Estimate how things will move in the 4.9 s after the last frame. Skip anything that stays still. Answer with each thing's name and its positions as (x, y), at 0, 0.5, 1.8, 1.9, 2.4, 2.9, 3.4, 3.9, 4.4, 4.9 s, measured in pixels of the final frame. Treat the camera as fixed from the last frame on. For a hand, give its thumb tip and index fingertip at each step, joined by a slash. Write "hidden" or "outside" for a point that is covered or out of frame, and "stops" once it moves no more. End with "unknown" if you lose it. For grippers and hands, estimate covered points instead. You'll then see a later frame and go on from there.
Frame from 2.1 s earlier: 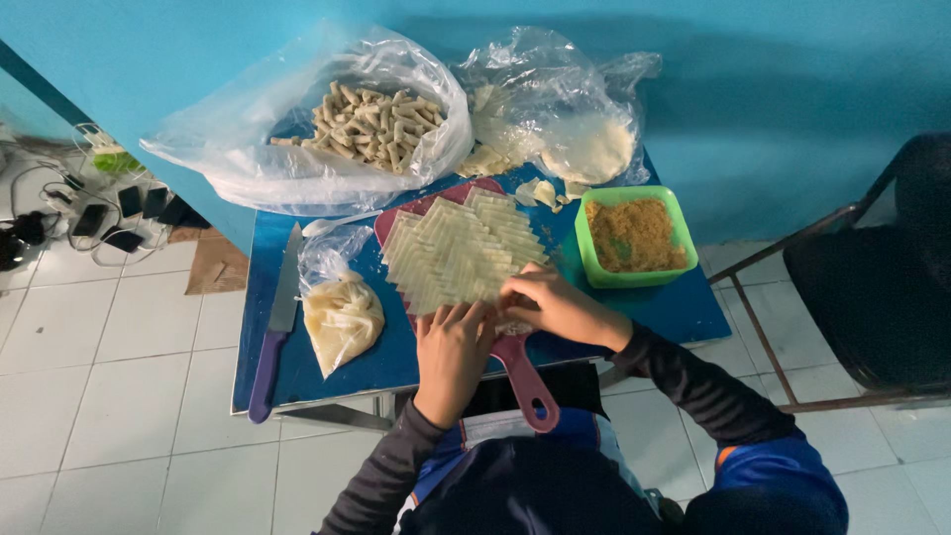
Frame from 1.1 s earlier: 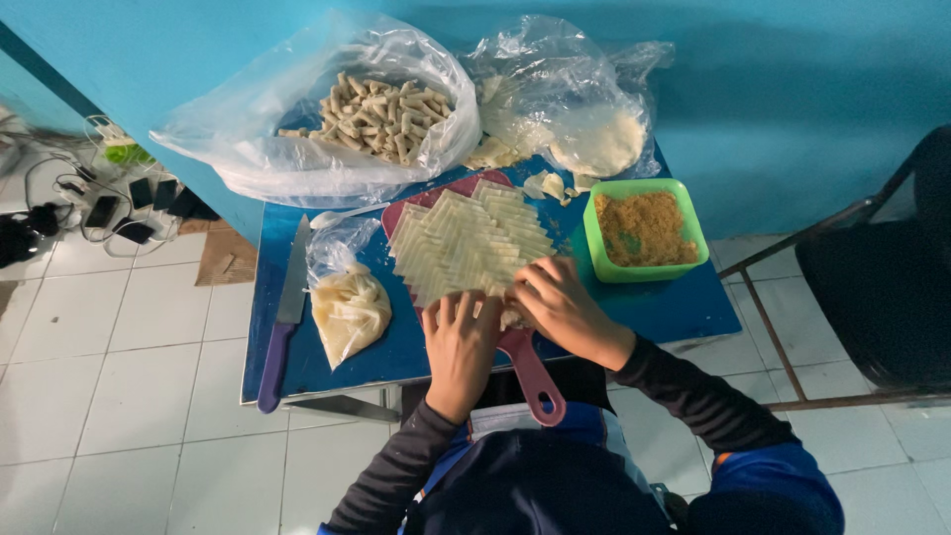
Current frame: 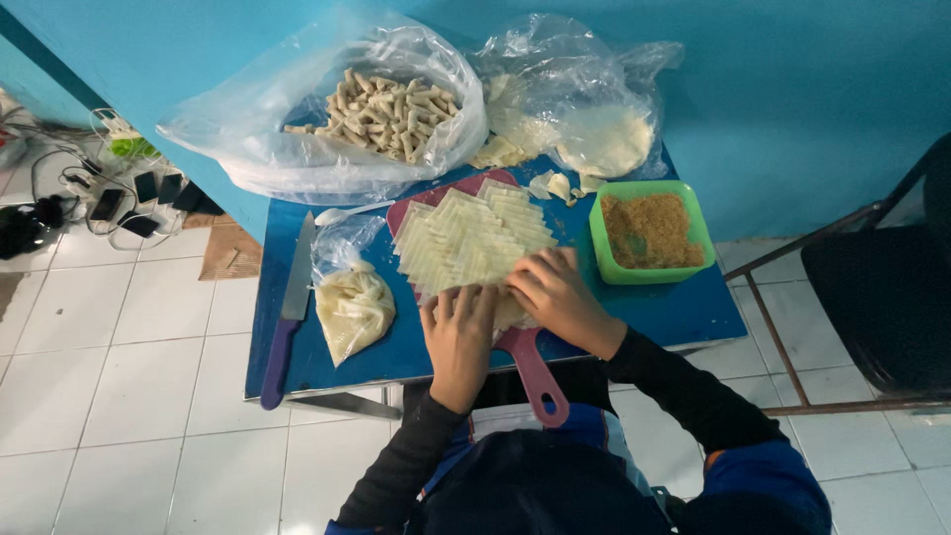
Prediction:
left hand: (487, 311)/(491, 285) (483, 322)/(487, 295) (487, 323)/(483, 301) (487, 317)/(478, 301) (490, 326)/(483, 311) (500, 323)/(473, 310) (505, 316)/(468, 303) (497, 320)/(469, 311) (497, 316)/(489, 308) (498, 316)/(496, 303)
right hand: (516, 296)/(512, 284) (520, 295)/(504, 277) (614, 249)/(610, 243) (615, 259)/(614, 250) (624, 241)/(630, 236) (514, 290)/(514, 284) (509, 317)/(504, 306) (522, 307)/(512, 299) (521, 296)/(519, 288) (535, 297)/(537, 288)

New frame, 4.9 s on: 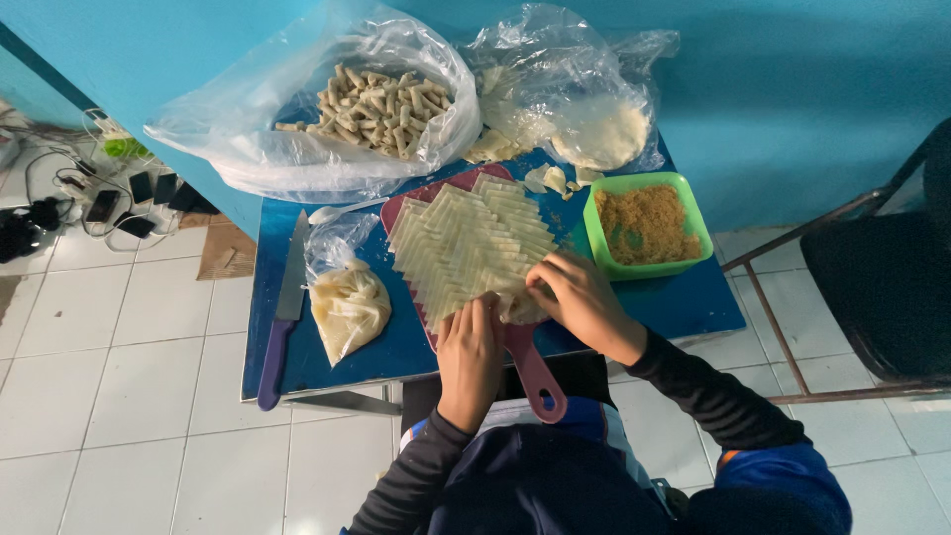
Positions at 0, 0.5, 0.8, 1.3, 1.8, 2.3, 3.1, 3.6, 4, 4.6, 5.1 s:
small pale spring roll wrapper: (510, 302) (509, 296) (509, 296) (505, 297) (503, 300) (505, 303) (503, 293) (505, 296) (502, 293) (500, 288) (493, 282)
left hand: (495, 312)/(493, 298) (505, 314)/(504, 300) (502, 317)/(502, 301) (500, 315)/(494, 292) (500, 327)/(498, 309) (499, 314)/(494, 306) (497, 299)/(493, 294) (500, 316)/(495, 299) (493, 310)/(495, 290) (487, 313)/(487, 288) (481, 308)/(479, 274)
right hand: (533, 292)/(534, 283) (529, 292)/(534, 282) (520, 300)/(520, 282) (521, 306)/(511, 297) (525, 321)/(510, 303) (515, 321)/(511, 298) (512, 297)/(513, 285) (514, 305)/(512, 289) (512, 296)/(510, 285) (514, 295)/(510, 283) (509, 283)/(499, 272)

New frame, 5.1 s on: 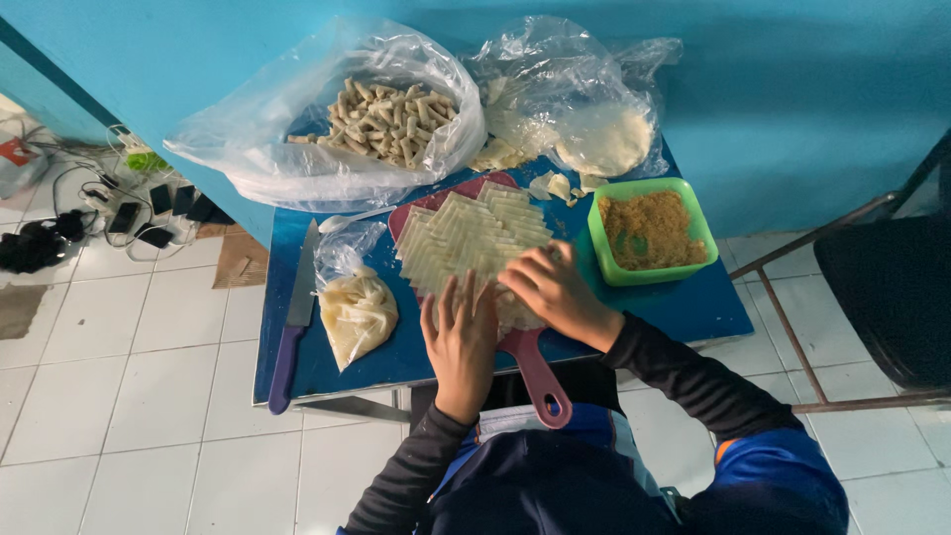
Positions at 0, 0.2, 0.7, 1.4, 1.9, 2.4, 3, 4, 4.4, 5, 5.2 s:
small pale spring roll wrapper: (499, 288) (499, 286) (505, 261) hidden hidden hidden hidden hidden hidden hidden hidden
left hand: (488, 314)/(486, 280) (488, 308)/(480, 277) (497, 327)/(494, 303) (490, 332)/(489, 312) (484, 330)/(478, 317) (489, 321)/(473, 309) (501, 317)/(471, 313) (502, 318)/(481, 305) (505, 317)/(490, 292) (504, 321)/(505, 297) (506, 315)/(505, 296)
right hand: (515, 289)/(506, 279) (519, 293)/(504, 280) (511, 270)/(513, 257) (632, 247)/(646, 244) (628, 245)/(623, 246) (607, 226)/(616, 229) (505, 311)/(499, 297) (516, 302)/(513, 293) (544, 288)/(534, 278) (535, 292)/(540, 282) (536, 290)/(539, 281)

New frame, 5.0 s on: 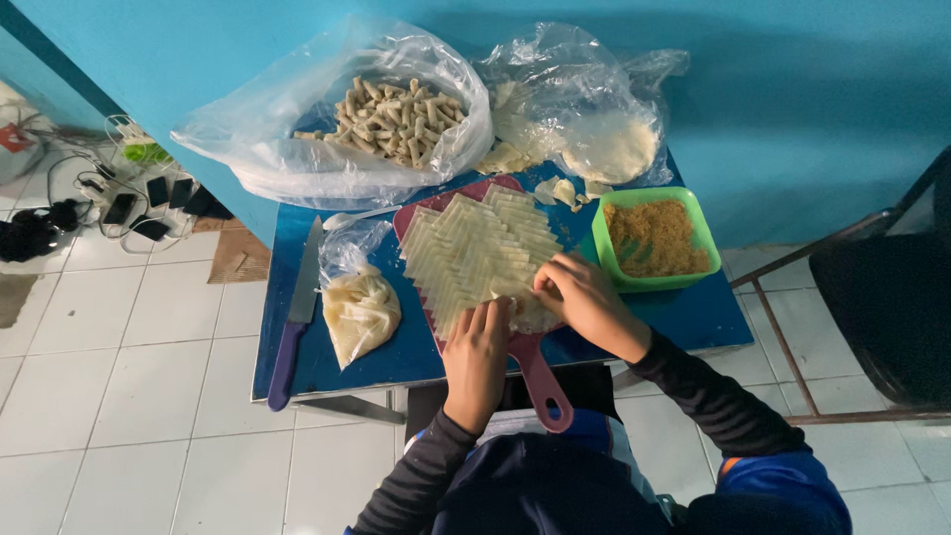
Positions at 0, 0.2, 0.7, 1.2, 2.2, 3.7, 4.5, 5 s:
left hand: (504, 324)/(506, 300) (507, 319)/(507, 299) (507, 316)/(500, 292) (506, 315)/(497, 293) (501, 310)/(494, 302) (494, 308)/(497, 294) (496, 307)/(492, 293) (491, 307)/(486, 277)
right hand: (536, 296)/(542, 286) (537, 295)/(541, 285) (522, 318)/(516, 305) (528, 328)/(515, 307) (517, 315)/(512, 298) (518, 300)/(511, 287) (518, 302)/(511, 289) (512, 289)/(506, 277)

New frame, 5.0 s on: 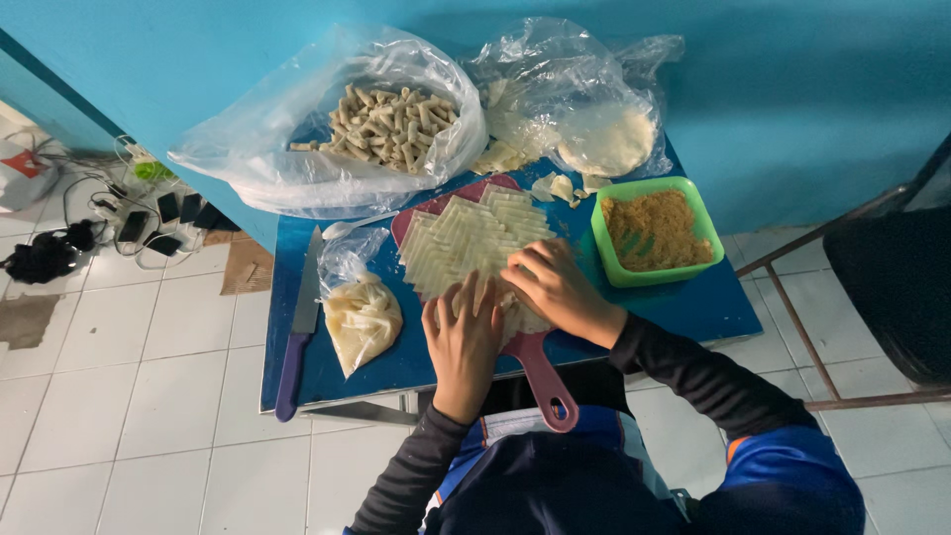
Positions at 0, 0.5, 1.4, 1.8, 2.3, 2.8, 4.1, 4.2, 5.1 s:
small pale spring roll wrapper: (502, 294) (492, 289) (511, 260) hidden hidden hidden hidden hidden hidden
left hand: (495, 307)/(488, 277) (494, 321)/(490, 290) (504, 337)/(503, 307) (500, 338)/(500, 296) (502, 336)/(504, 299) (499, 337)/(500, 306) (500, 308)/(473, 305) (497, 308)/(475, 306) (518, 308)/(500, 288)
right hand: (515, 288)/(509, 276) (511, 302)/(494, 270) (514, 254)/(503, 254) (510, 162)/(511, 117) (634, 257)/(630, 257) (627, 261)/(628, 256) (500, 303)/(500, 290) (502, 294)/(509, 284) (529, 281)/(534, 271)

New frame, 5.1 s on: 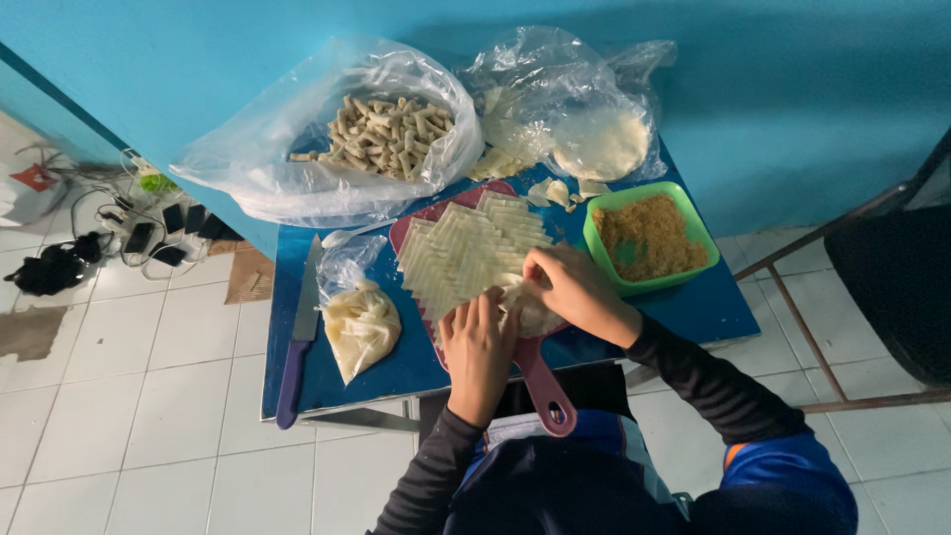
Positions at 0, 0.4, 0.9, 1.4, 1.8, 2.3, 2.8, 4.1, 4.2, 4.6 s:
small pale spring roll wrapper: (511, 297) (503, 301) (506, 301) (502, 291) (502, 286) (503, 292) (498, 283) (491, 272) stops
left hand: (517, 312)/(499, 293) (508, 327)/(503, 303) (500, 321)/(500, 302) (495, 297)/(487, 293) (497, 295)/(490, 290) (504, 300)/(493, 289) (491, 291)/(485, 280) (484, 293)/(480, 265) (476, 300)/(470, 266) (483, 322)/(484, 295)
right hand: (528, 285)/(533, 275) (513, 304)/(512, 290) (525, 309)/(515, 296) (510, 295)/(511, 283) (508, 289)/(507, 277) (517, 301)/(514, 285) (512, 282)/(507, 273) (513, 281)/(495, 264) (512, 279)/(493, 265) (503, 266)/(499, 255)

